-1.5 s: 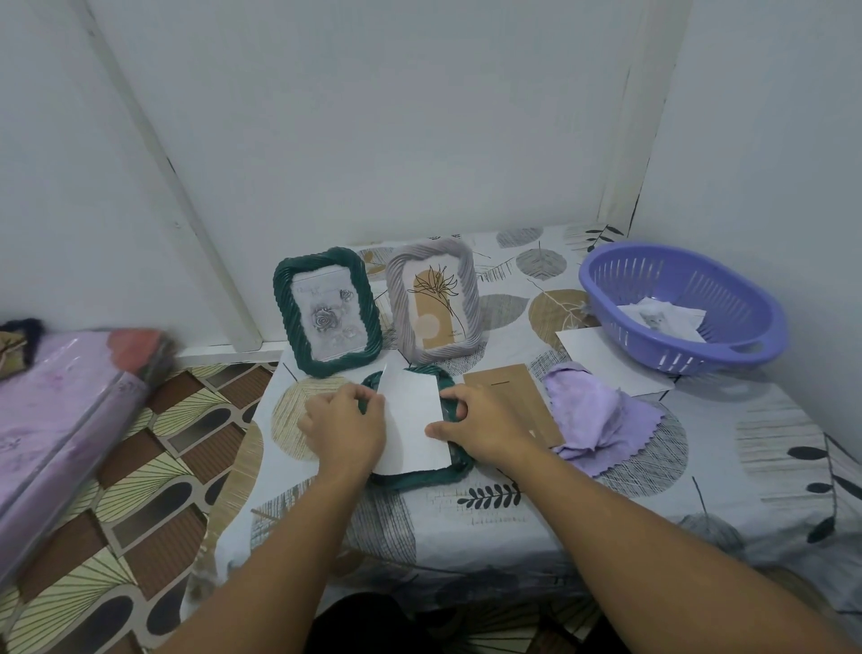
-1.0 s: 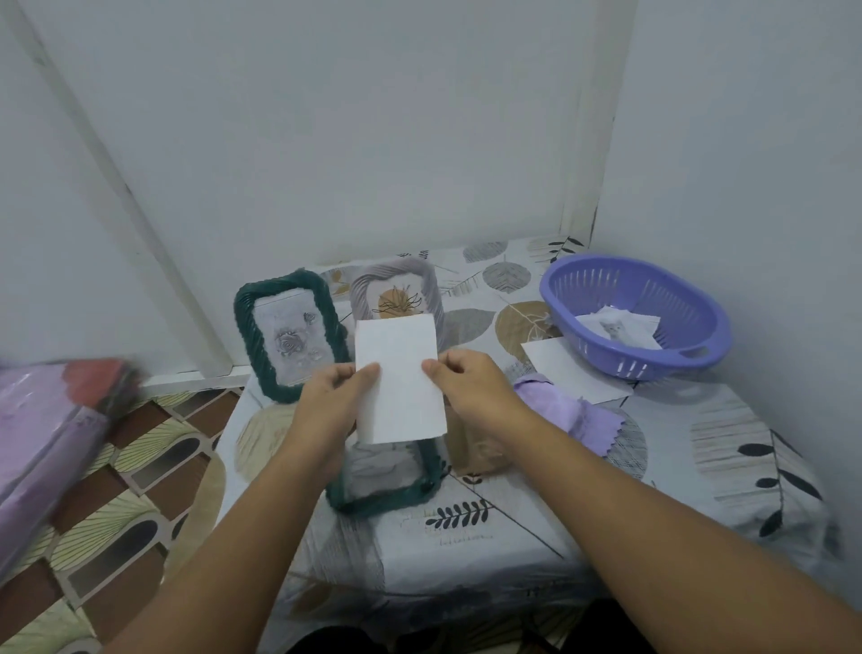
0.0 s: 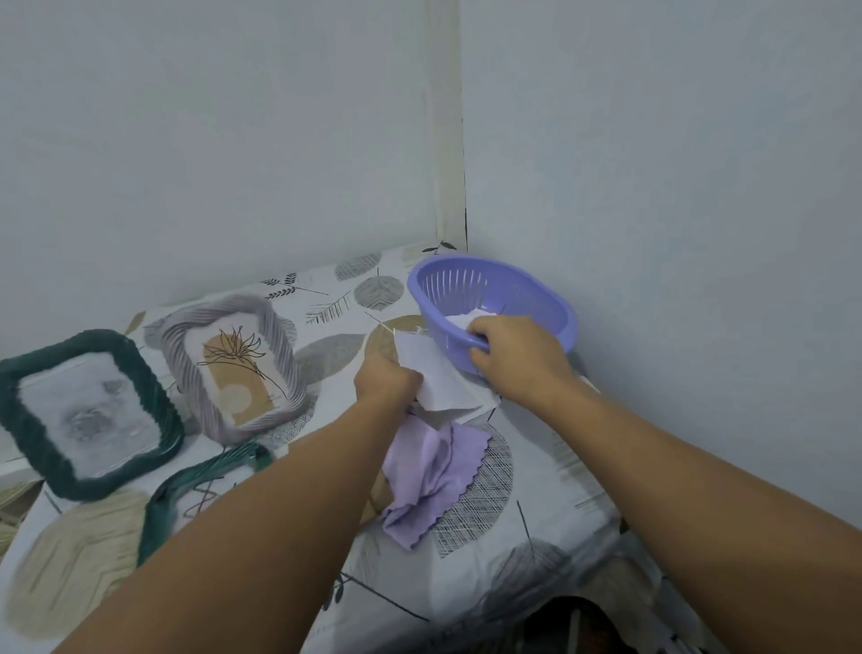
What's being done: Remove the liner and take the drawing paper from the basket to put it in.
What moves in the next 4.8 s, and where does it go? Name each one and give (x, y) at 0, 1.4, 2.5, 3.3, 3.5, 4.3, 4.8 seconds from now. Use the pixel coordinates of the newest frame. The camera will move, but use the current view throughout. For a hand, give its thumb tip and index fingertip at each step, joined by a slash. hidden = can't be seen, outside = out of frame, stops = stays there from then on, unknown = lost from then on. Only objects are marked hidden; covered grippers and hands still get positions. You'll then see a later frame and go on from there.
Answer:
white liner sheet: (434, 373) (439, 390) stops
zigzag drawing paper: hidden (473, 323) (377, 257) outside outside outside outside
left hand: (416, 377)/(404, 378) (424, 333)/(412, 341) (379, 248)/(404, 283) (180, 470)/(173, 456) (190, 497)/(167, 478) (198, 519)/(174, 502) (199, 517)/(177, 503)
right hand: (486, 348)/(479, 353) (491, 361)/(503, 332) (428, 293)/(424, 310) (224, 477)/(234, 458) (226, 505)/(235, 475) (228, 525)/(244, 472) (232, 526)/(245, 479)

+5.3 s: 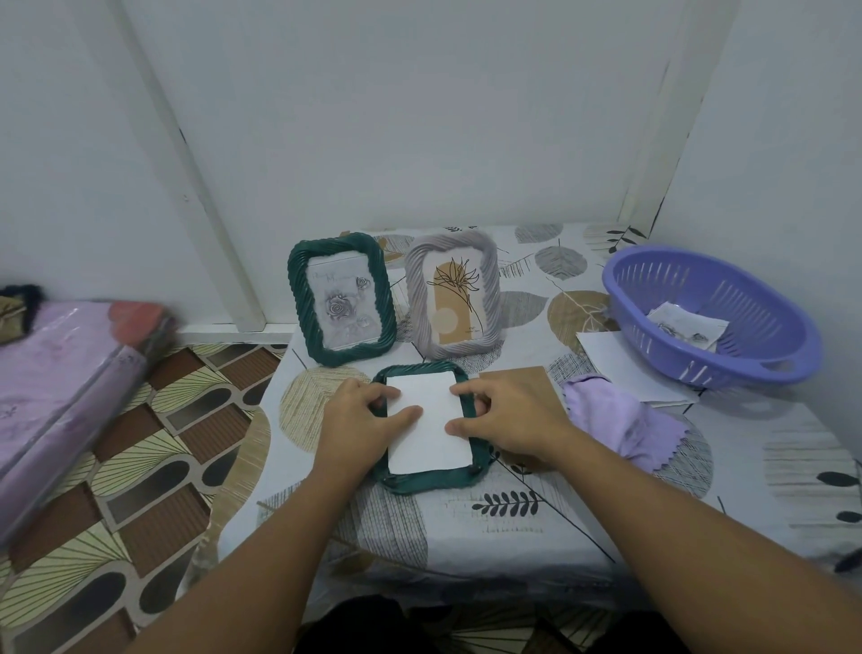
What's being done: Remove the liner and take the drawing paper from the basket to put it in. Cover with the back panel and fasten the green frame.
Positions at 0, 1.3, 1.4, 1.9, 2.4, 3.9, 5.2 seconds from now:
zigzag drawing paper: (427, 422) (437, 450) (437, 450) (437, 450) (437, 450) hidden hidden
brown cardboard back panel: (528, 392) (529, 399) (529, 382) (433, 381) (422, 407) (428, 423) (427, 422)
left hand: (418, 404)/(399, 388) (369, 389)/(374, 391) (370, 390)/(373, 391) (393, 359)/(401, 378) (389, 398)/(388, 412) (404, 416)/(385, 401) (398, 384)/(379, 374)
right hand: (447, 421)/(452, 384) (507, 398)/(543, 353) (506, 379)/(543, 336) (409, 369)/(451, 339) (448, 401)/(452, 383) (454, 415)/(453, 383) (447, 385)/(459, 365)

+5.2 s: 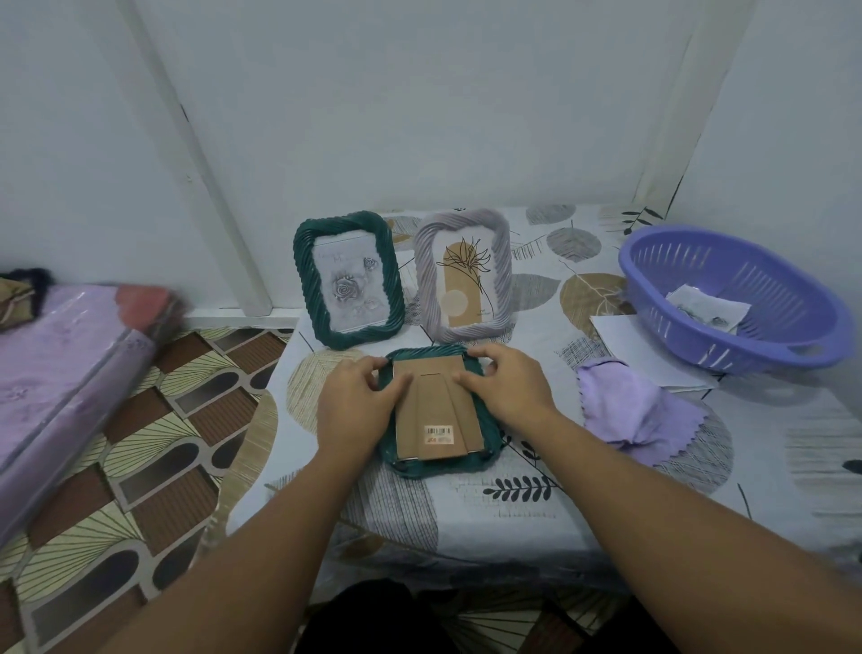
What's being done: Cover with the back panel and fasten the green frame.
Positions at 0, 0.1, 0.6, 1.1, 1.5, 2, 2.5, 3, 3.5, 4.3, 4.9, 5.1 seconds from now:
left hand: (407, 367)/(387, 357) (406, 367)/(386, 355) (405, 367)/(385, 359) (406, 367)/(384, 358) (406, 368)/(385, 357) (405, 369)/(385, 359) (405, 371)/(393, 369) (404, 369)/(390, 358) (405, 371)/(386, 368) (406, 373)/(389, 370) (406, 374)/(390, 376) (403, 380)/(395, 380)
right hand: (457, 368)/(470, 348) (459, 368)/(470, 346) (458, 369)/(470, 346) (457, 369)/(471, 345) (457, 370)/(471, 346) (457, 370)/(471, 347) (457, 371)/(470, 348) (457, 370)/(470, 347) (457, 370)/(471, 350) (457, 368)/(465, 351) (424, 410)/(430, 378) (426, 417)/(430, 385)

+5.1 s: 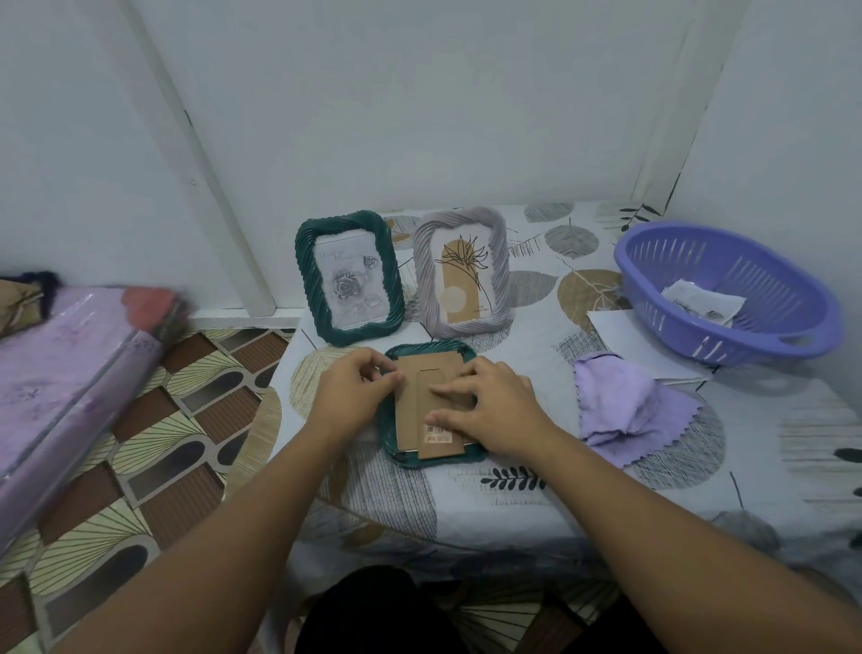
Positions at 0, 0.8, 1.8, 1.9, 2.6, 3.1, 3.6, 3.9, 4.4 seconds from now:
left hand: (403, 374)/(395, 374) (406, 456)/(402, 451) (400, 426)/(395, 436) (400, 401)/(399, 407) (431, 419)/(430, 401) (429, 419)/(429, 401) (431, 421)/(431, 402) (384, 385)/(376, 376) (383, 395)/(390, 408)
right hand: (426, 409)/(429, 379) (426, 412)/(430, 385) (424, 413)/(430, 385) (424, 412)/(430, 385) (459, 429)/(459, 413) (471, 441)/(471, 427) (467, 405)/(468, 400) (486, 389)/(492, 389) (480, 387)/(492, 396)

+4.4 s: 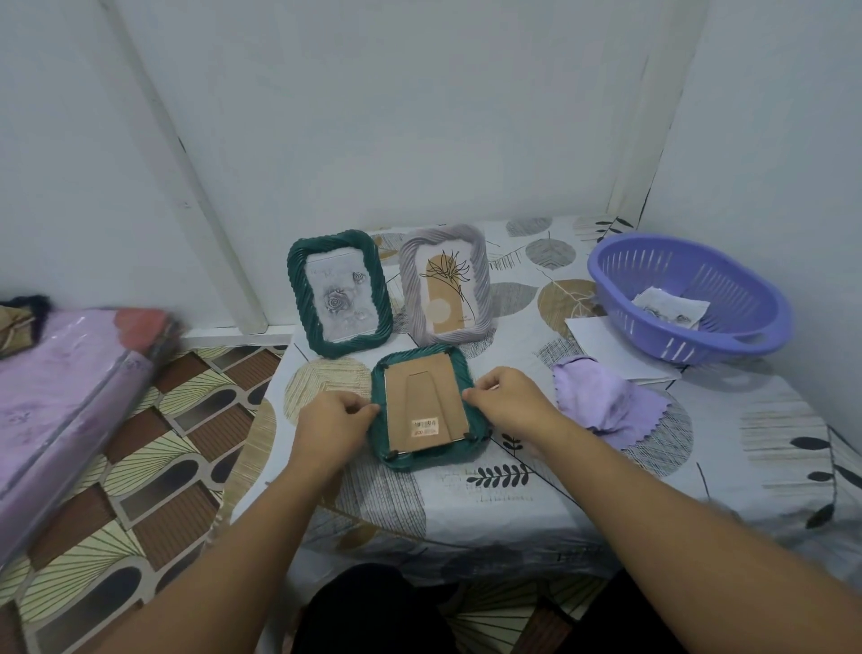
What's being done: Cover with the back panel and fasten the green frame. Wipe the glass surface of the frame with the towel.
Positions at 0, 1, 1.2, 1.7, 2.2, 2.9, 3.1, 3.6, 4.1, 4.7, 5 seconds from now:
zigzag drawing paper: hidden (389, 356) (410, 365) (456, 398) (461, 411) stops
green picture frame: (427, 406) (382, 362) (407, 369) (458, 403) (463, 417) stops
lilac towel: (607, 401) (607, 401) (607, 401) (607, 401) (607, 401) (606, 419) (599, 417) (550, 404) (540, 392) (540, 374) (581, 381)
left hand: (373, 403)/(380, 415) (362, 318)/(367, 337) (366, 350)/(373, 356) (414, 397)/(412, 414) (421, 406)/(411, 416) (425, 411)/(408, 414) (425, 410)/(408, 414) (480, 366)/(489, 331) (484, 312)/(462, 337) (507, 339)/(488, 344) (490, 316)/(479, 318)
right hand: (465, 393)/(476, 401) (444, 346)/(440, 353) (460, 347)/(433, 361) (490, 365)/(483, 377) (486, 388)/(500, 390) (567, 433)/(572, 425) (562, 414)/(567, 419) (497, 340)/(497, 344) (511, 359)/(515, 355) (573, 316)/(558, 324) (614, 279)/(624, 314)

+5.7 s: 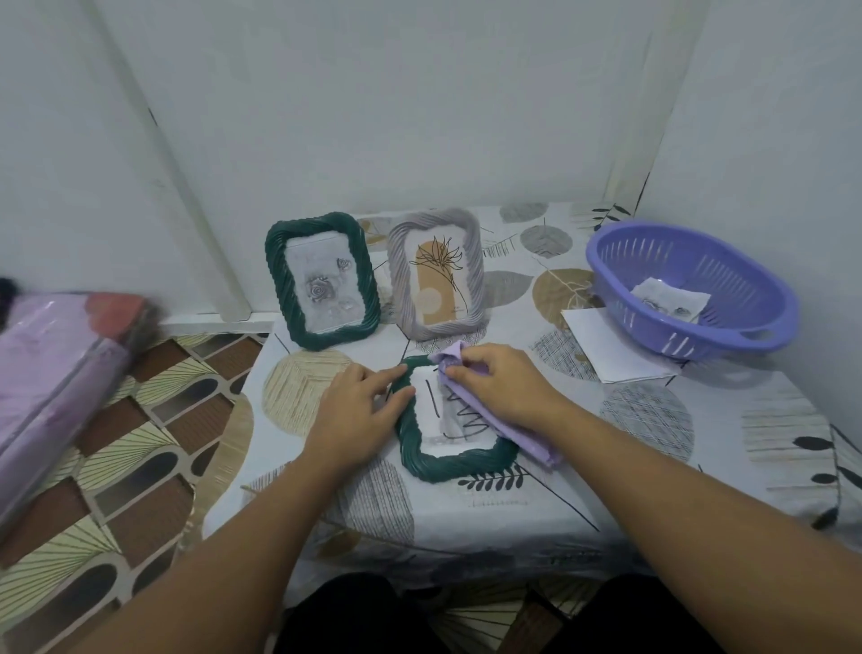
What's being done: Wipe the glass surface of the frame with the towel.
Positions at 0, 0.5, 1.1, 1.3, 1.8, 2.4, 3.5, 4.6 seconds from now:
lilac towel: (488, 401) (467, 396) (451, 389) (457, 395) (450, 394) (442, 390) (445, 396) (463, 381)
right hand: (446, 364)/(458, 383) (432, 369)/(431, 383) (425, 365)/(437, 380) (429, 371)/(440, 385) (425, 371)/(436, 388) (431, 383)/(439, 398) (435, 396)/(440, 409) (443, 358)/(449, 371)

